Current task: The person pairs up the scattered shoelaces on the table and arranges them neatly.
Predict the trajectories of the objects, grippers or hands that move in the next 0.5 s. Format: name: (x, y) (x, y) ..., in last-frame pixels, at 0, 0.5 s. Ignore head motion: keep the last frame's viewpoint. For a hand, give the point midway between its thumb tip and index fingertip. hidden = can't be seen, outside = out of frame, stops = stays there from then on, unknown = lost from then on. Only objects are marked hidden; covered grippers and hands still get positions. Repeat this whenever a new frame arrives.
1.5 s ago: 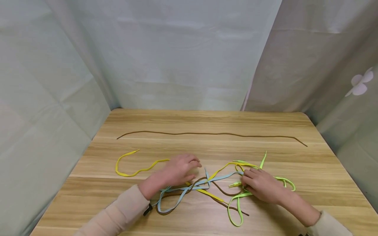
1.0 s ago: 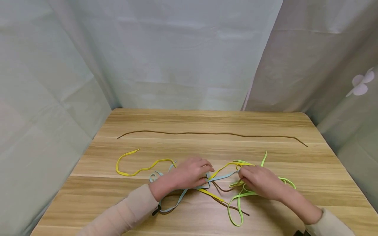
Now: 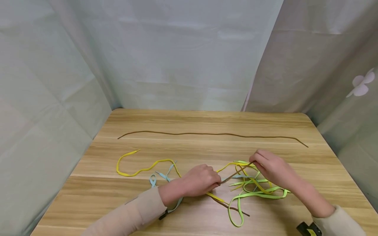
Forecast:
brown shoelace: (222, 182) (214, 175)
left hand: (212, 186) (203, 179)
right hand: (246, 164) (264, 155)

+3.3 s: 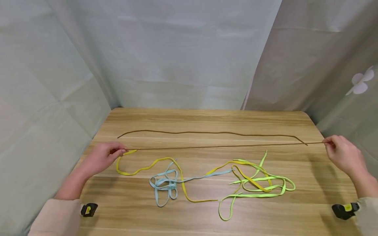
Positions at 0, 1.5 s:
brown shoelace: (219, 146) (212, 142)
left hand: (119, 153) (105, 142)
right hand: (322, 145) (307, 144)

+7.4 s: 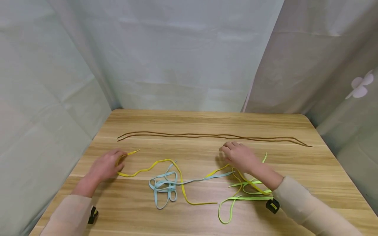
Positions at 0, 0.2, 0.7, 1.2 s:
right hand: (216, 156) (209, 156) (193, 161) (181, 164)

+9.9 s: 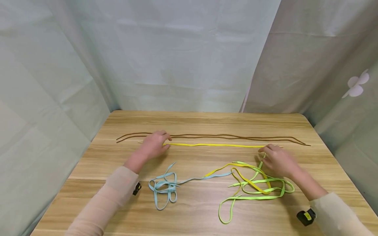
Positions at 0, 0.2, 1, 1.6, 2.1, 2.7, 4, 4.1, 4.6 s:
yellow shoelace: (269, 187) (269, 187) (269, 187) (237, 165) (240, 168) (250, 183) (241, 180) (242, 179) (227, 173)
left hand: (164, 144) (172, 147) (205, 162) (209, 171) (208, 170) (206, 163) (166, 161) (164, 162) (148, 167)
right hand: (254, 157) (249, 161) (233, 179) (231, 184) (233, 184) (241, 170) (291, 165) (293, 167) (289, 173)

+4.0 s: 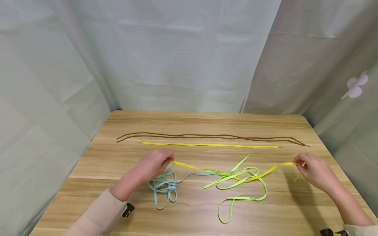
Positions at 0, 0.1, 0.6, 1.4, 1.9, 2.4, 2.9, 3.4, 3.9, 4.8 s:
yellow shoelace: (240, 180) (241, 179) (226, 172) (216, 174) (217, 173) (218, 173) (217, 173) (212, 172) (212, 171) (203, 162)
left hand: (165, 161) (164, 161) (147, 167) (132, 170) (134, 167) (136, 164) (134, 163) (132, 161) (130, 161) (122, 158)
right hand: (290, 165) (292, 167) (288, 173) (282, 177) (268, 170) (239, 166) (216, 166) (206, 171) (206, 173) (228, 166)

